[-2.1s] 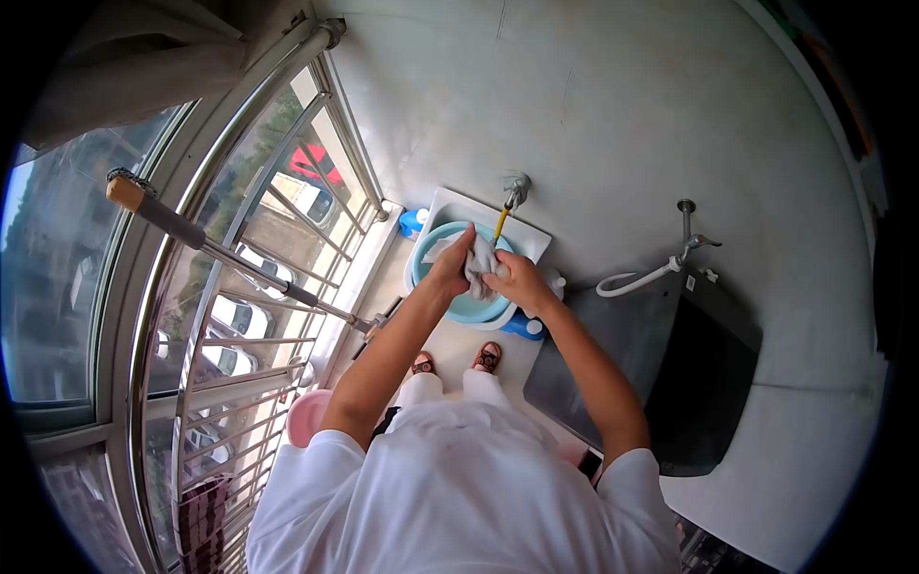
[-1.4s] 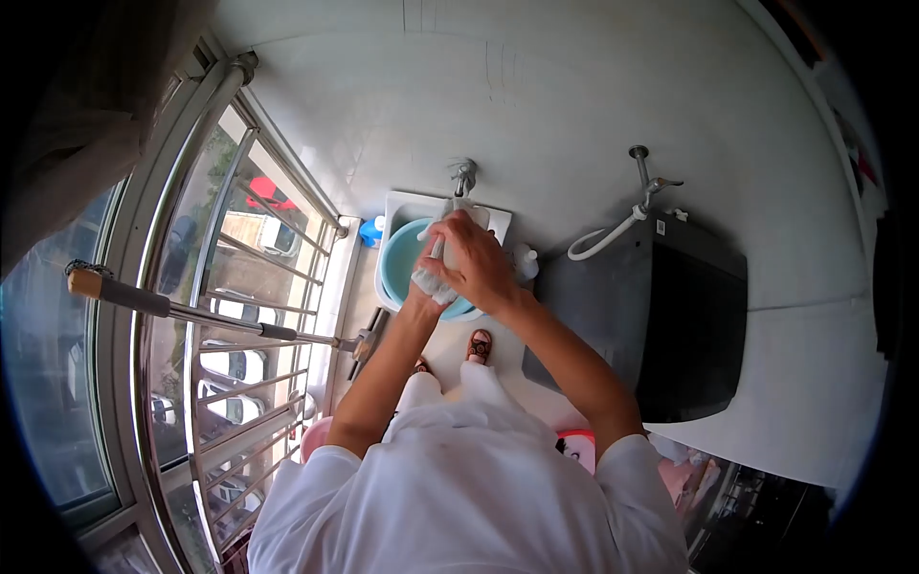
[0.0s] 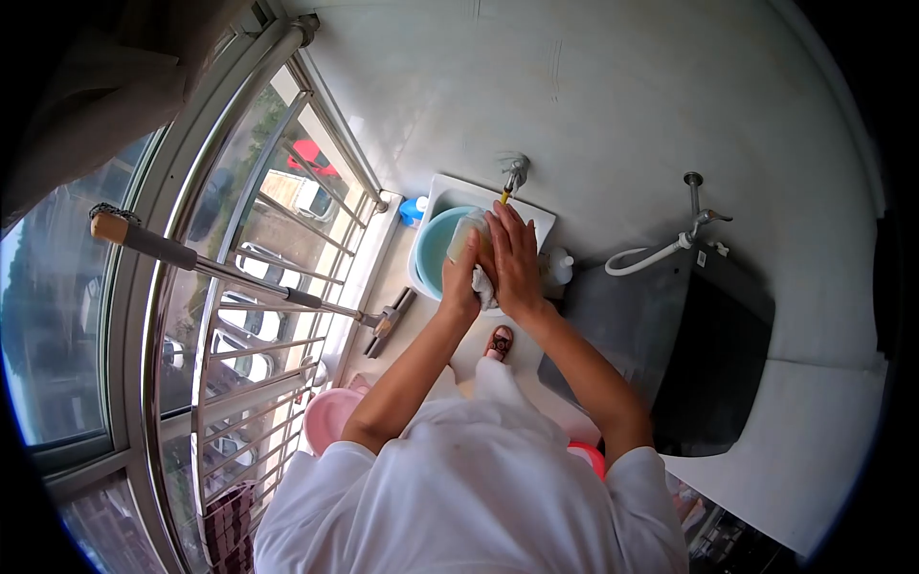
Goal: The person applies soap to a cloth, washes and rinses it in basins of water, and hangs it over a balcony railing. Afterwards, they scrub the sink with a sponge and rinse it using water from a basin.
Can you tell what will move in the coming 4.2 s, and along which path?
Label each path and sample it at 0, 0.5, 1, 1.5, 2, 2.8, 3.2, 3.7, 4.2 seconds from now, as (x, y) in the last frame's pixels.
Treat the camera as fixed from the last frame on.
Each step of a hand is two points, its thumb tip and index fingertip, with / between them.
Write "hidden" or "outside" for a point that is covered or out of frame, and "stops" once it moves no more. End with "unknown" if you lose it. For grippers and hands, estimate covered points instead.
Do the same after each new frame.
light grey cloth: (480, 273) (484, 262) (484, 259) (466, 232) (473, 240) (472, 200) (481, 210) (487, 245) (475, 263)
pale yellow soap bar: (464, 240) (482, 221) (484, 209) (512, 236) (517, 249) (439, 230) (436, 254) (483, 179) (468, 237)
left hand: (467, 234)/(484, 229) (450, 213)/(494, 208) (473, 219)/(494, 210) (485, 232)/(487, 218) (464, 237)/(481, 222) (440, 217)/(460, 203) (436, 230)/(458, 214) (465, 224)/(491, 210) (461, 227)/(482, 213)
right hand: (486, 251)/(492, 214) (488, 228)/(497, 200) (468, 217)/(487, 193) (492, 240)/(493, 234) (506, 221)/(503, 213) (426, 253)/(436, 201) (427, 277)/(435, 227) (463, 195)/(486, 165) (468, 231)/(463, 215)

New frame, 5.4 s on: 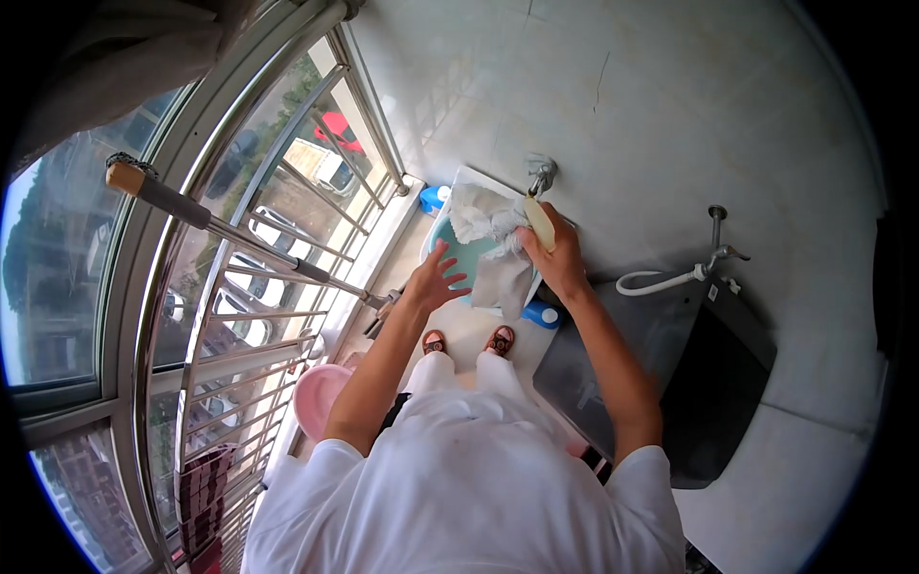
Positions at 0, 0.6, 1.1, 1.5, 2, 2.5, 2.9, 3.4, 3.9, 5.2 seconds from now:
light grey cloth: (492, 244) (498, 279) (502, 226) (494, 253) (521, 238) (479, 258) (510, 217) (497, 267) (524, 241) (526, 212)
pale yellow soap bar: (538, 224) (501, 214) (443, 276) (578, 220) (572, 235) (517, 263) (459, 272) (516, 197) (583, 236) (477, 234)
left hand: (443, 241)/(449, 249) (487, 235)/(508, 221) (483, 243)/(496, 228) (444, 222)/(493, 221) (450, 248)/(456, 246) (462, 207)/(508, 204) (456, 228)/(483, 211) (471, 230)/(509, 230) (446, 231)/(451, 216) (482, 234)/(500, 227)
right hand: (521, 230)/(527, 218) (484, 222)/(516, 191) (427, 296)/(440, 248) (557, 212)/(567, 212) (549, 226)/(550, 212) (490, 271)/(518, 231) (444, 296)/(457, 247) (497, 200)/(525, 180) (557, 227)/(557, 209) (463, 245)/(483, 212)

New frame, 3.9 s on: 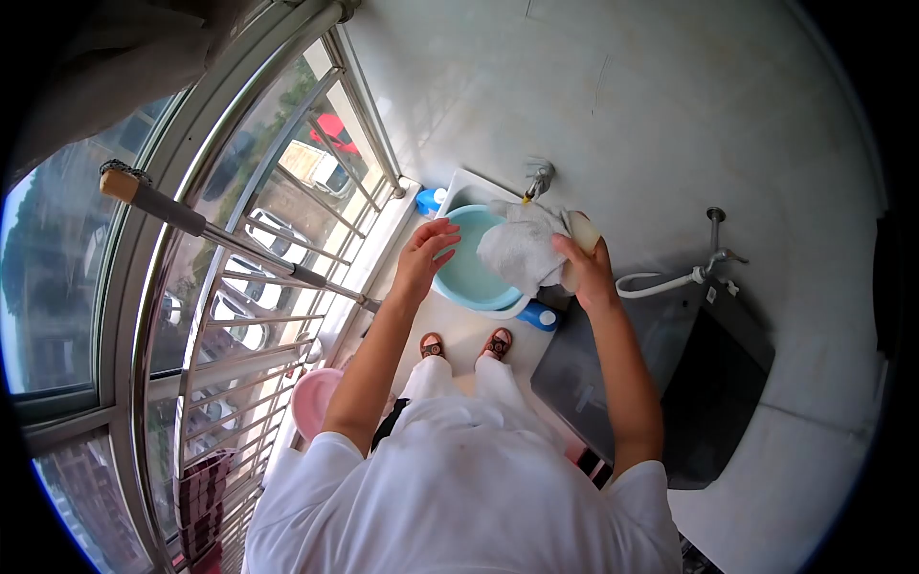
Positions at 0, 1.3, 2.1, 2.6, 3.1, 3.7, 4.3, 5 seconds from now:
light grey cloth: (523, 248) (524, 218) (512, 219) (497, 292) (488, 277) (468, 270) (477, 273) (492, 244)
pale yellow soap bar: (582, 243) (475, 241) (474, 269) (486, 227) (559, 294) (527, 226) (518, 194) (476, 291)
left hand: (443, 237)/(448, 222) (479, 240)/(497, 232) (469, 239)/(489, 232) (482, 249)/(500, 242) (478, 257)/(490, 245) (461, 223)/(503, 215) (502, 274)/(495, 241) (451, 231)/(489, 225)
right hand: (556, 234)/(555, 216) (461, 252)/(480, 219) (459, 280)/(477, 238) (470, 229)/(492, 202) (512, 261)/(506, 247) (494, 220)/(516, 184) (508, 196)/(523, 172) (473, 286)/(480, 255)

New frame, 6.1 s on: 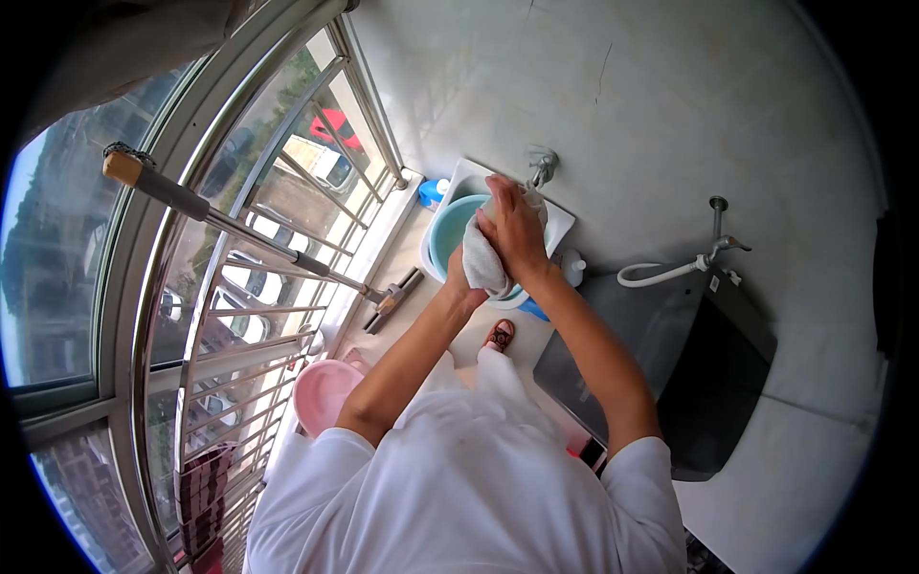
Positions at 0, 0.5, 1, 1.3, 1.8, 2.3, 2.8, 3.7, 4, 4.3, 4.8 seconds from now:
light grey cloth: (482, 257) (469, 245) (451, 209) (482, 258) (494, 242) (516, 210) (483, 241) (505, 243) (499, 262) (501, 260) (496, 228)
pale yellow soap bar: hidden (570, 241) (500, 252) (512, 250) (528, 275) (461, 257) (515, 281) (554, 279) (534, 270) (543, 301) (522, 257)
left hand: (478, 226)/(497, 215) (444, 191)/(469, 205) (375, 166)/(426, 175) (448, 277)/(454, 281) (478, 208)/(513, 207) (485, 220)/(508, 213) (481, 222)/(499, 222) (500, 249)/(501, 250) (489, 247)/(501, 244) (461, 236)/(465, 242) (465, 279)/(476, 286)
right hand: (480, 211)/(490, 181) (551, 245)/(558, 216) (477, 263)/(472, 238) (490, 224)/(493, 210) (495, 278)/(512, 237) (447, 262)/(449, 229) (497, 284)/(509, 261) (532, 252)/(534, 249) (517, 260)/(521, 257) (541, 261)/(541, 260) (537, 215)/(536, 214)

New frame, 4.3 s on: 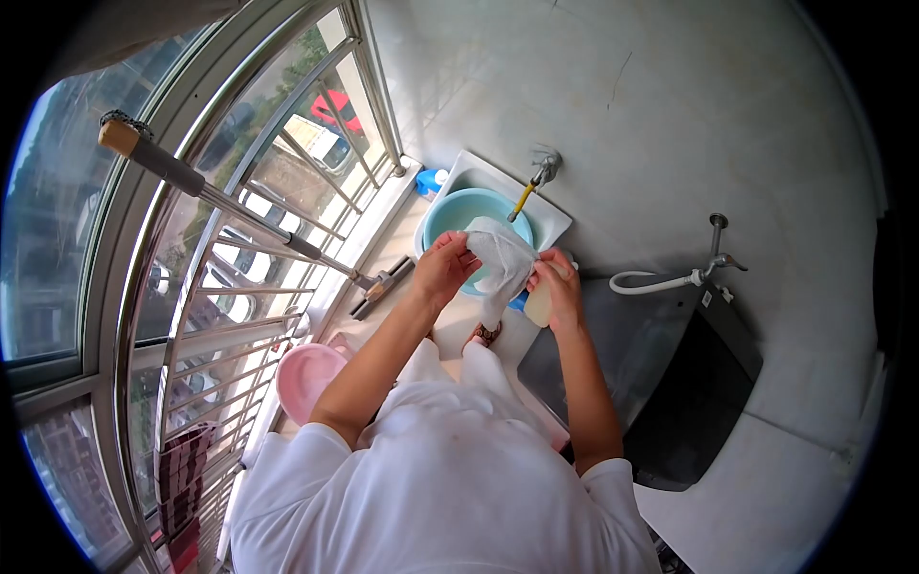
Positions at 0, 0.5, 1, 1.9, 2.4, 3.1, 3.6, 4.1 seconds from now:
light grey cloth: (500, 258) (498, 227) (484, 236) (480, 253) (508, 215) (497, 245) (495, 246) (503, 213)
pale yellow soap bar: (538, 303) (522, 257) (525, 268) (554, 255) (538, 258) (547, 257) (551, 257) hidden
left hand: (461, 231)/(464, 237) (460, 274)/(470, 281) (478, 237)/(491, 233) (483, 252)/(484, 241) (430, 245)/(446, 247) (483, 208)/(510, 202) (465, 214)/(496, 217) (477, 214)/(505, 210)
right hand: (539, 262)/(540, 262) (542, 217)/(540, 215) (511, 257)/(516, 258) (534, 231)/(535, 218) (542, 219)/(545, 208) (483, 213)/(508, 183) (547, 211)/(531, 218) (466, 253)/(474, 236)

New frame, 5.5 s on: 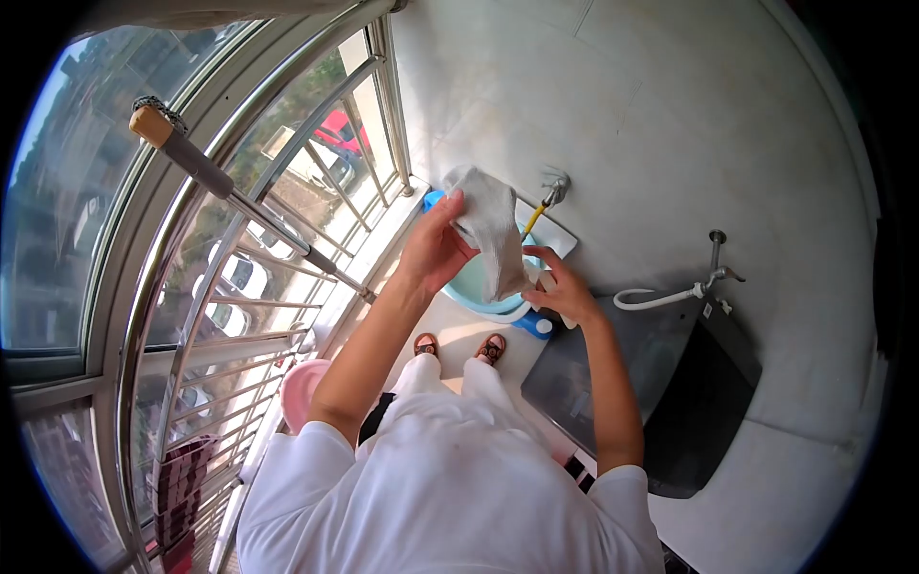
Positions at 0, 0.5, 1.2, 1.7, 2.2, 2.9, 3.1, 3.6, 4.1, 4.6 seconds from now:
light grey cloth: (490, 230) (468, 243) (489, 268) (510, 287) (543, 248) (540, 260) (570, 228) (542, 275) (512, 246) (526, 274)
pale yellow soap bar: (554, 294) (554, 283) (518, 338) (582, 265) (565, 294) hidden hidden hidden (581, 284) hidden
left hand: (454, 190)/(481, 187) (387, 190)/(396, 191) (479, 227)/(513, 233) (500, 253)/(525, 260) (521, 257)/(525, 240) (534, 233)/(554, 232) (535, 236)/(556, 224) (533, 243)/(551, 242) (491, 222)/(520, 212) (532, 235)/(553, 226)
right hand: (527, 296)/(528, 259) (530, 242)/(535, 223) (492, 313)/(499, 280) (572, 227)/(577, 222) (556, 244)/(552, 242) (538, 211)/(545, 196) (517, 233)/(521, 212) (534, 214)/(537, 197) (560, 253)/(568, 240) (536, 230)/(557, 202)

